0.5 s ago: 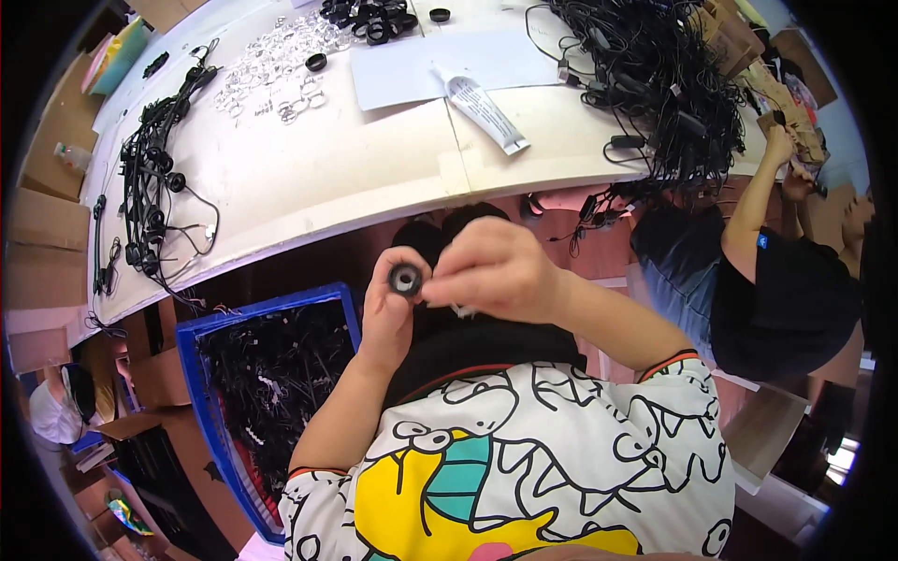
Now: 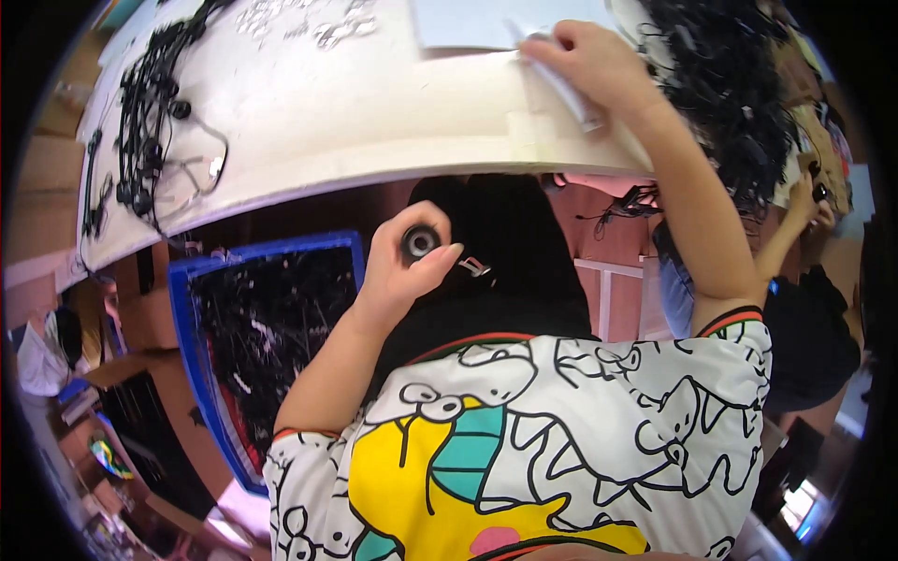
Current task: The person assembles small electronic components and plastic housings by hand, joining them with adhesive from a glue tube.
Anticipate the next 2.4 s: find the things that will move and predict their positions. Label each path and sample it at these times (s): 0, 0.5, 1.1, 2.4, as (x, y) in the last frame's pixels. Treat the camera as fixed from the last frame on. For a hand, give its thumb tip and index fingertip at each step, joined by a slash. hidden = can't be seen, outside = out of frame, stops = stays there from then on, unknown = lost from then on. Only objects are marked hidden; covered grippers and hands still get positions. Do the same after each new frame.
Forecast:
round black plastic housing: (421, 244) (418, 253) (433, 270) (451, 255)
white glue tube: (565, 84) (527, 282) (511, 304) (545, 287)
left hand: (457, 251)/(438, 249) (455, 275)/(436, 264) (458, 293)/(447, 282) (480, 291)/(463, 267)
right hand: (530, 49)/(564, 59) (506, 272)/(522, 287) (479, 288)/(502, 301) (531, 279)/(535, 284)

